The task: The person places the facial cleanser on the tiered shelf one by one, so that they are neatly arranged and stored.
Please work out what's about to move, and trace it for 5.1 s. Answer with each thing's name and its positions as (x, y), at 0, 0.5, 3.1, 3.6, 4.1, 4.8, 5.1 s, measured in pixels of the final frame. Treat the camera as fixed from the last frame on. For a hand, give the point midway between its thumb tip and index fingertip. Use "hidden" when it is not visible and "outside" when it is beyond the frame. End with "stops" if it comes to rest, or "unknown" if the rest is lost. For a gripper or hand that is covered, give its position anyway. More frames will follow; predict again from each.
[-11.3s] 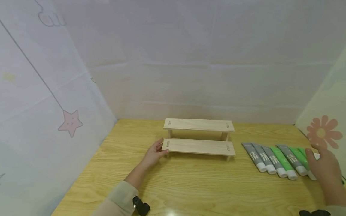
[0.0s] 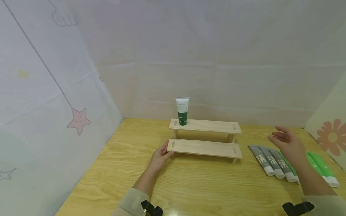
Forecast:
bright green cleanser tube: (324, 169) hidden (322, 165) (326, 160) (329, 154) (312, 139) (301, 134)
right hand: (266, 131) (285, 139) (328, 170) unknown

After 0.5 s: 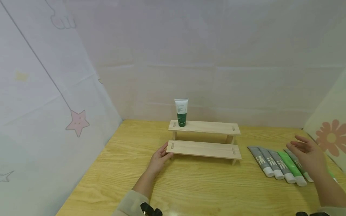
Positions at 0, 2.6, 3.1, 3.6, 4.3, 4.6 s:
bright green cleanser tube: hidden (321, 166) (325, 161) (328, 155) (311, 140) (300, 135)
right hand: (284, 140) (327, 171) unknown

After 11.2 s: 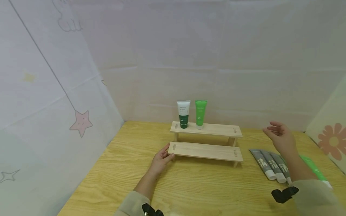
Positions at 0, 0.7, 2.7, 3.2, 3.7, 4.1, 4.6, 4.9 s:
bright green cleanser tube: (316, 170) hidden hidden hidden (320, 158) (313, 149) (303, 139) (291, 135)
right hand: (261, 126) (288, 138) unknown

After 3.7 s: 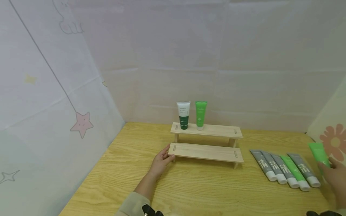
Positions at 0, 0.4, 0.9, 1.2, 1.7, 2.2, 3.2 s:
bright green cleanser tube: (321, 159) (314, 149) (304, 139) (291, 135) (274, 126) (258, 121) (232, 117)
right hand: (324, 161) (313, 149) (302, 138) (289, 133) (269, 125) (254, 119) (228, 114)

